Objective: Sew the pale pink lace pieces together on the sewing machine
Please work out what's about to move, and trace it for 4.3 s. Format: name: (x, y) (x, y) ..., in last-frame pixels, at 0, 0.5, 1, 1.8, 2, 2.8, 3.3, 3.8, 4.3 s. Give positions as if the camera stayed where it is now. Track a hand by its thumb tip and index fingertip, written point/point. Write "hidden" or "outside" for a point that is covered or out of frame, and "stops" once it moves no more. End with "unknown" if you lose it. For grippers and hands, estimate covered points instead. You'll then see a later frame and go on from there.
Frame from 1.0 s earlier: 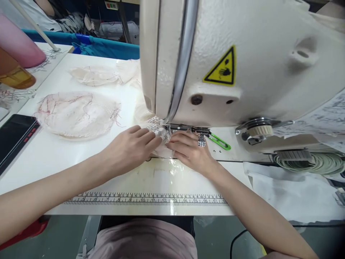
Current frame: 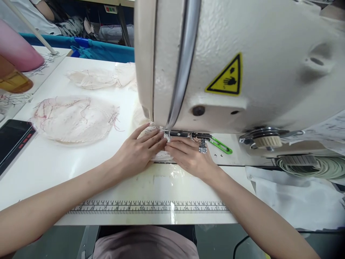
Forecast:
left hand: (157, 150)/(167, 140) (158, 149)/(167, 140) (149, 147)/(164, 142) (156, 151)/(163, 140) (157, 152)/(162, 140) (159, 148)/(162, 138) (159, 148)/(164, 142) (155, 144)/(156, 145) (156, 152)/(151, 155)
right hand: (175, 148)/(167, 149) (175, 147)/(169, 147) (169, 150)/(163, 151) (172, 150)/(168, 151) (172, 151)/(168, 149) (175, 146)/(169, 143) (174, 146)/(170, 144) (173, 146)/(166, 146) (163, 157)/(161, 156)

